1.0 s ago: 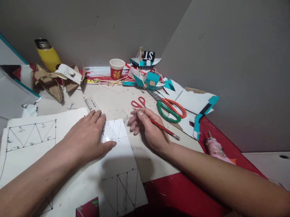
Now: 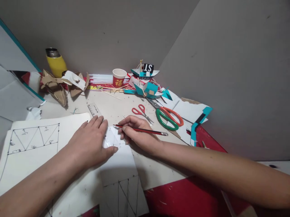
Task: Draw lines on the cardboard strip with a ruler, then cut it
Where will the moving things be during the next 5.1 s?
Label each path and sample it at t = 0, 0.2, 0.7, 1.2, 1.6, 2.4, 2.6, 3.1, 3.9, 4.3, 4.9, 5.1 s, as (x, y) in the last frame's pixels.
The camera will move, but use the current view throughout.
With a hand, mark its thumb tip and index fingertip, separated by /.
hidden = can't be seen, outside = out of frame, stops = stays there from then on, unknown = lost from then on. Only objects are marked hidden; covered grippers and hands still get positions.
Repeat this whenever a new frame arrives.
red pencil: (142, 130) (138, 129) (135, 128) (135, 128) (136, 129) (141, 128) (141, 128) (141, 128) (143, 120) (140, 123) (133, 123) (132, 123)
right hand: (121, 131)/(118, 127) (120, 130)/(119, 129) (119, 130)/(117, 130) (119, 131)/(117, 131) (120, 131)/(117, 132) (119, 127)/(115, 125) (118, 126)/(117, 123) (118, 126)/(118, 123) (120, 118)/(122, 125) (117, 125)/(120, 128) (115, 126)/(116, 129) (114, 126)/(115, 130)

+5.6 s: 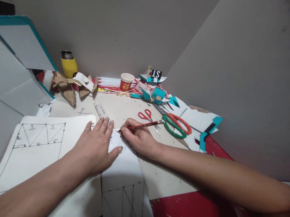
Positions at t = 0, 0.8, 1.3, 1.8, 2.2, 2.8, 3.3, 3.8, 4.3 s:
red pencil: (141, 126) (144, 127) (147, 131) (152, 136) (154, 137) (154, 139) (162, 137) (152, 150) (143, 162)
clear plastic ruler: (107, 123) (107, 123) (107, 123) (107, 123) (107, 123) (108, 123) (107, 124) (104, 127) (104, 130)
right hand: (122, 128)/(124, 133) (125, 132)/(129, 137) (128, 136)/(132, 142) (131, 140)/(134, 146) (132, 141)/(135, 148) (133, 143)/(136, 149) (134, 136)/(135, 142) (134, 137)/(128, 131) (131, 151)/(121, 138)

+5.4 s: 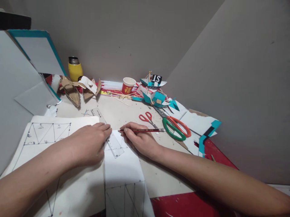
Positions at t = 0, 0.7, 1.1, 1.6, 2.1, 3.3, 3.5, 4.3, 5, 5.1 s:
red pencil: (142, 130) (153, 128) (153, 147) (159, 138) (158, 147) (183, 127) (187, 124) (183, 126) (183, 137) (181, 134)
clear plastic ruler: (108, 131) (107, 130) (107, 130) (104, 134) (107, 131) (151, 146) (148, 153) (145, 154) (138, 147) (134, 145)
left hand: (99, 147)/(111, 133) (99, 146)/(110, 136) (100, 142)/(112, 136) (99, 138)/(109, 139) (105, 129)/(108, 133) (144, 169)/(136, 172) (145, 160)/(135, 147) (147, 165)/(143, 136) (123, 166)/(133, 142) (118, 156)/(125, 141)
right hand: (125, 130)/(121, 133) (131, 122)/(125, 125) (136, 138)/(127, 134) (143, 129)/(134, 126) (134, 141)/(131, 130) (162, 106)/(167, 120) (159, 111)/(161, 125) (156, 115)/(159, 124) (147, 124)/(149, 136) (147, 122)/(147, 134)

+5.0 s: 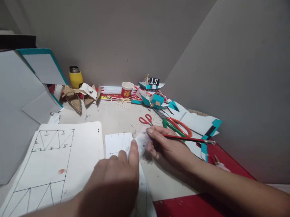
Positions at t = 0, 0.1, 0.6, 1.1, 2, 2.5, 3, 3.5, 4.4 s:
red pencil: (180, 138) (178, 136) (171, 129) (169, 130) (156, 126) (152, 119) (158, 123) (157, 126) (157, 130)
clear plastic ruler: (138, 149) (135, 148) (102, 147) (97, 153) (94, 161) (92, 164) (92, 166) (94, 162) (94, 162)
left hand: (125, 170)/(134, 145) (119, 160)/(125, 144) (115, 132)/(113, 126) (112, 139)/(106, 143) (111, 140)/(107, 138) (109, 141)/(99, 140) (108, 131)/(104, 136) (125, 177)/(130, 170) (128, 183)/(134, 168)
right hand: (144, 127)/(148, 139) (144, 125)/(146, 137) (146, 124)/(142, 125) (147, 124)/(139, 128) (132, 132)/(134, 134) (133, 121)/(136, 126) (137, 128)/(138, 130) (136, 131)/(137, 134) (137, 134)/(137, 137)

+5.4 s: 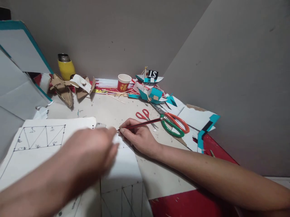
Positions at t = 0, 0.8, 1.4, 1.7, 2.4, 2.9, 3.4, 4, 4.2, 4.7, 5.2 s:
red pencil: (142, 124) (140, 125) (150, 128) (150, 128) (165, 120) (146, 147) (144, 146) (135, 155) stops
clear plastic ruler: (98, 128) (86, 155) (84, 165) (85, 166) (85, 169) (85, 169) (85, 170) (88, 172) (88, 171) (84, 170) (84, 170)
left hand: (112, 146)/(108, 150) (97, 136)/(91, 136) (103, 137)/(99, 139) (103, 135)/(97, 140) (104, 134)/(98, 138) (105, 134)/(98, 138) (106, 134)/(99, 138) (106, 135)/(99, 139) (107, 135)/(100, 138) (108, 139)/(110, 135) (104, 141)/(109, 131)
right hand: (120, 131)/(121, 132) (120, 130)/(123, 131) (127, 119)/(123, 123) (127, 119)/(123, 123) (137, 108)/(134, 112) (124, 133)/(117, 132) (123, 134)/(116, 133) (121, 154)/(117, 132) stops

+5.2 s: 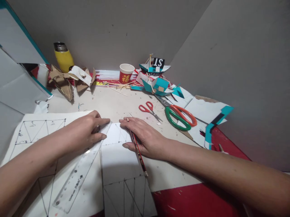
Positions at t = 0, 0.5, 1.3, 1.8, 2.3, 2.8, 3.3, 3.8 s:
clear plastic ruler: (85, 163) (88, 164) (83, 164) (83, 165) (84, 165) (90, 157) (95, 168) (104, 172)
left hand: (105, 135)/(110, 124) (107, 137)/(112, 124) (107, 135)/(113, 123) (106, 129)/(112, 122) (107, 129)/(110, 121) (103, 123)/(104, 113) (107, 127)/(109, 120) (107, 132)/(114, 124)

